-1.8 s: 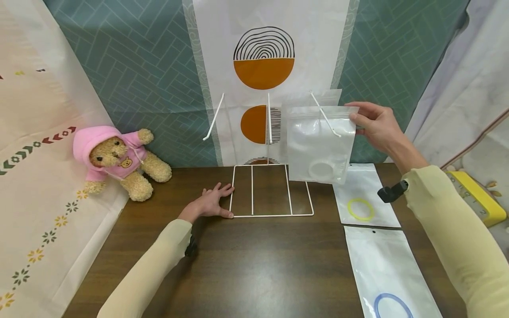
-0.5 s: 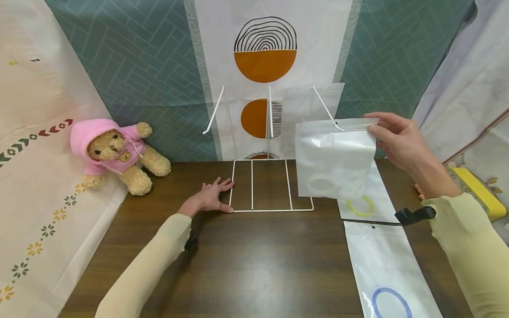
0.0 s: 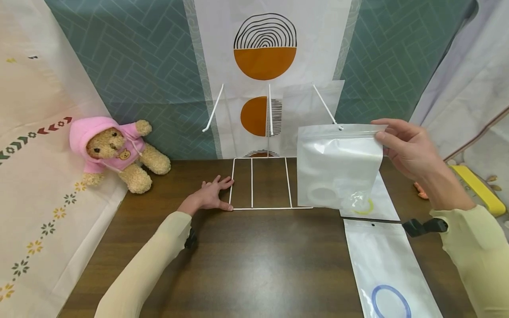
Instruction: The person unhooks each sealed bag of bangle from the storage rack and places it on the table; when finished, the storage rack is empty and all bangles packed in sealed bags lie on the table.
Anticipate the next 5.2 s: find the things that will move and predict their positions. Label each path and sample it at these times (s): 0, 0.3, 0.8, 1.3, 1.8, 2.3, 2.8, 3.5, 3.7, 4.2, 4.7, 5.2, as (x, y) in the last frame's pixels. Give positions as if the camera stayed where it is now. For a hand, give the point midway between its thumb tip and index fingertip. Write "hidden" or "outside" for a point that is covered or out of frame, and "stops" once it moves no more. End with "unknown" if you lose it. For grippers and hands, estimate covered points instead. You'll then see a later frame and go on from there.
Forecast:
white zip bag with pale bangle: (339, 167) (340, 165) (342, 176) (339, 202) (331, 226) (320, 242) (311, 251) (311, 260) stops
right hand: (372, 130) (375, 129) (379, 140) (375, 171) (368, 194) (348, 205) (333, 204) (328, 211) stops

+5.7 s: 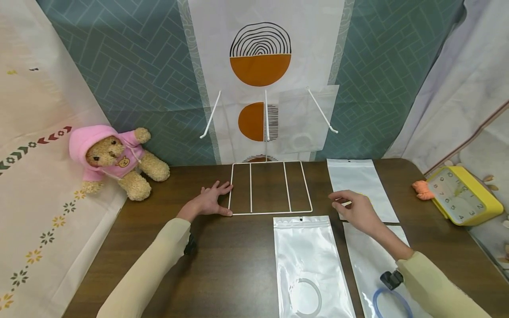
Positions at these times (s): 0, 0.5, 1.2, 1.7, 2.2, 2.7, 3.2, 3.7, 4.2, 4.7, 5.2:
white zip bag with pale bangle: (305, 120) (305, 120) (305, 120) (305, 120) (306, 120) (307, 121) (307, 121) (308, 123) (310, 125) (314, 131) (319, 141)
right hand: (331, 201) (339, 154) (343, 108) (339, 88) (334, 88) (328, 91) (323, 92) (322, 91) (325, 91) (330, 96) (336, 105)

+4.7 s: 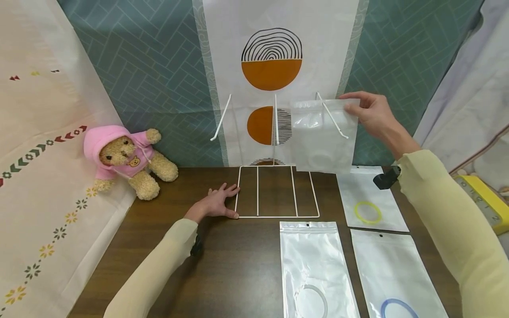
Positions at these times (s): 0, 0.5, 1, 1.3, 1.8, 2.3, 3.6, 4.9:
white zip bag with pale bangle: (324, 136) (328, 146) (334, 155) (338, 162) (344, 170) (353, 178) (267, 226) (243, 274)
right hand: (340, 101) (346, 110) (355, 120) (359, 125) (365, 132) (381, 139) (293, 203) (262, 228)

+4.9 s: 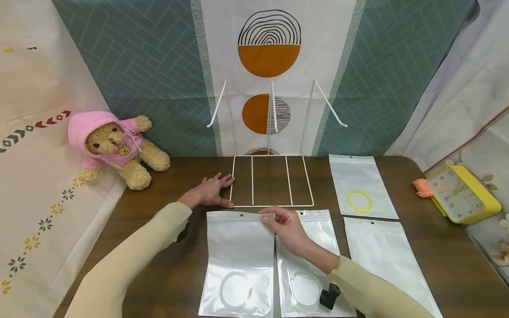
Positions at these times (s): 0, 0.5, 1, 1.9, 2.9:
right hand: (258, 217) (255, 215) (254, 214) (256, 215) (284, 202)

